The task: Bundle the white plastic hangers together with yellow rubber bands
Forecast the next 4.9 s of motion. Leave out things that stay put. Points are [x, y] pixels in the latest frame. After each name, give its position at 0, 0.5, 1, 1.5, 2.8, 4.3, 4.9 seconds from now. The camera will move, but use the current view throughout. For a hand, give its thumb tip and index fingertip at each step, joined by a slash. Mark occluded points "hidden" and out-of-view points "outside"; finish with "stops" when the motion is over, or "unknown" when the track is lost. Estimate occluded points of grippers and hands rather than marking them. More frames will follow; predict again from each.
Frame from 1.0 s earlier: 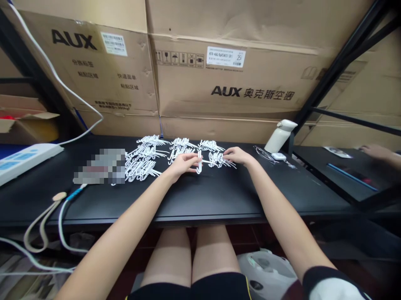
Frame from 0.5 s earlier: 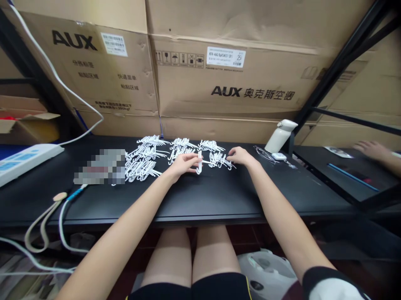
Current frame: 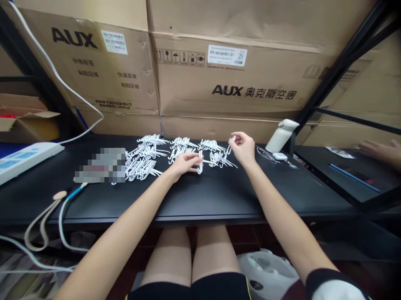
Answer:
white plastic hanger: [231, 146] [206, 164] [205, 164] hidden hidden hidden hidden
left hand: [206, 159]/[205, 159] [207, 161]/[207, 158] [209, 161]/[207, 158] [207, 160]/[207, 158] [208, 161]/[209, 160] [199, 158]/[202, 160] [201, 149]/[202, 159]
right hand: [230, 140]/[230, 136] [204, 154]/[202, 153] [203, 154]/[203, 154] [202, 156]/[201, 152] [203, 157]/[205, 153] [221, 141]/[220, 145] [225, 155]/[226, 155]

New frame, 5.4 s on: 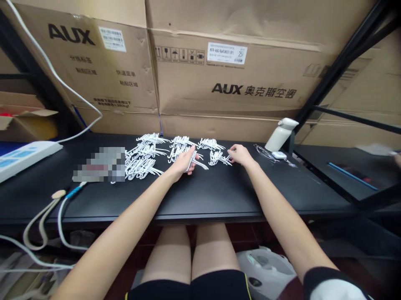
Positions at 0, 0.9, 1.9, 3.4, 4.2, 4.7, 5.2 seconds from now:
white plastic hanger: [226, 158] [201, 161] [197, 164] hidden hidden hidden hidden
left hand: [196, 145]/[198, 158] [199, 147]/[199, 159] [202, 151]/[202, 161] [200, 151]/[199, 162] stops
right hand: [229, 152]/[228, 152] [199, 157]/[201, 152] [197, 164]/[199, 157] [220, 151]/[222, 157] [221, 154]/[225, 156] [219, 156]/[222, 152] [225, 151]/[226, 146]

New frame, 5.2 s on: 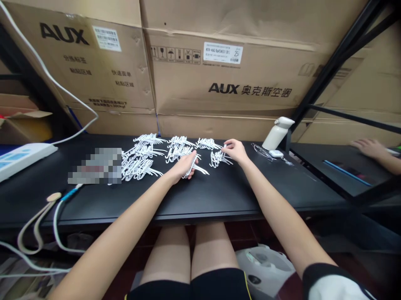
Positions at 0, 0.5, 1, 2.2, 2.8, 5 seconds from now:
white plastic hanger: [222, 153] [223, 151] [225, 152] [201, 161] [198, 162] hidden
right hand: [223, 150]/[224, 145] [223, 148]/[221, 141] [226, 150]/[225, 143] [201, 157]/[202, 149] [197, 155]/[200, 152] [223, 153]/[224, 154]

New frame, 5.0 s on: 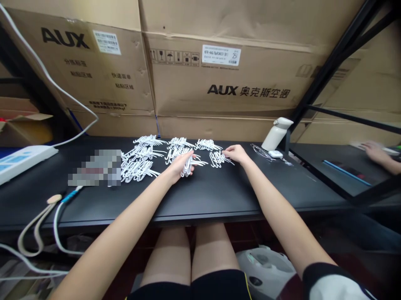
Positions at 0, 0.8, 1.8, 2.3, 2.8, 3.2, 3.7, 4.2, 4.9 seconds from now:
white plastic hanger: hidden [225, 160] [230, 159] [206, 156] [196, 164] hidden hidden hidden hidden
white plastic hanger: hidden hidden hidden hidden hidden hidden [224, 162] [225, 161] [231, 142]
right hand: [222, 154]/[224, 155] [221, 154]/[223, 157] [226, 151]/[229, 154] [208, 143]/[213, 146] [195, 153]/[200, 155] [195, 153]/[200, 157] [218, 141]/[218, 144] [226, 158]/[229, 162] [237, 134]/[235, 139]

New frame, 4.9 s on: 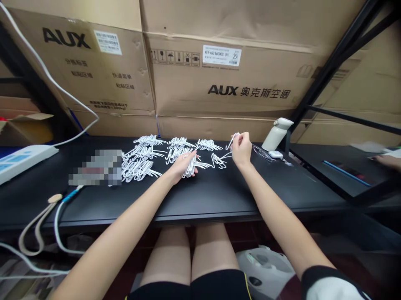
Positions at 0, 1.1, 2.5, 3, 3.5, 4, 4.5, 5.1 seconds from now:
white plastic hanger: [231, 142] [195, 161] hidden hidden hidden hidden hidden hidden
white plastic hanger: hidden hidden [222, 161] [223, 160] [225, 158] [228, 160] [234, 144] [204, 159]
left hand: [197, 151]/[199, 158] [196, 152]/[195, 153] [189, 146]/[192, 152] [190, 147]/[192, 153] [194, 149]/[196, 154] [194, 151]/[197, 156] [196, 151]/[197, 157] [201, 154]/[200, 156]
right hand: [238, 135]/[236, 139] [198, 160]/[196, 161] [222, 150]/[225, 154] [228, 162]/[230, 160] [223, 151]/[226, 155] [227, 154]/[228, 156] [235, 137]/[238, 142] [203, 149]/[211, 153]

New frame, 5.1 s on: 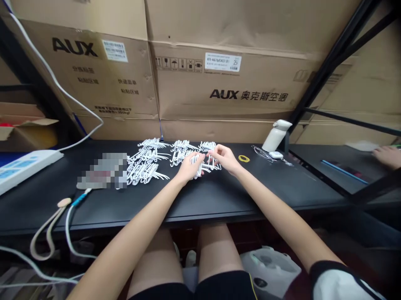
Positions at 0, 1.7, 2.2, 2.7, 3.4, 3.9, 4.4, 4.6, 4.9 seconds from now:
bunch of white plastic hangers: [198, 166] [198, 167] [200, 166] [198, 169] [190, 162] [190, 164] [196, 168] stops
white plastic hanger: [210, 160] [203, 165] hidden hidden hidden hidden hidden hidden hidden
white plastic hanger: [221, 161] [221, 161] [221, 161] [221, 161] [221, 161] [225, 161] [233, 159] [230, 149] [220, 152]
left hand: [207, 155]/[205, 158] [200, 153]/[201, 157] [204, 155]/[204, 157] [205, 153]/[204, 160] [192, 148]/[194, 153] [193, 149]/[196, 153] [205, 157]/[203, 159] [203, 156]/[202, 159] [202, 156]/[202, 158]
right hand: [209, 151]/[216, 155] [202, 157]/[204, 156] [203, 154]/[203, 156] [201, 159]/[200, 159] [224, 151]/[225, 153] [226, 158]/[226, 162] [236, 154]/[237, 156] [231, 143]/[234, 147] [220, 145]/[223, 150]

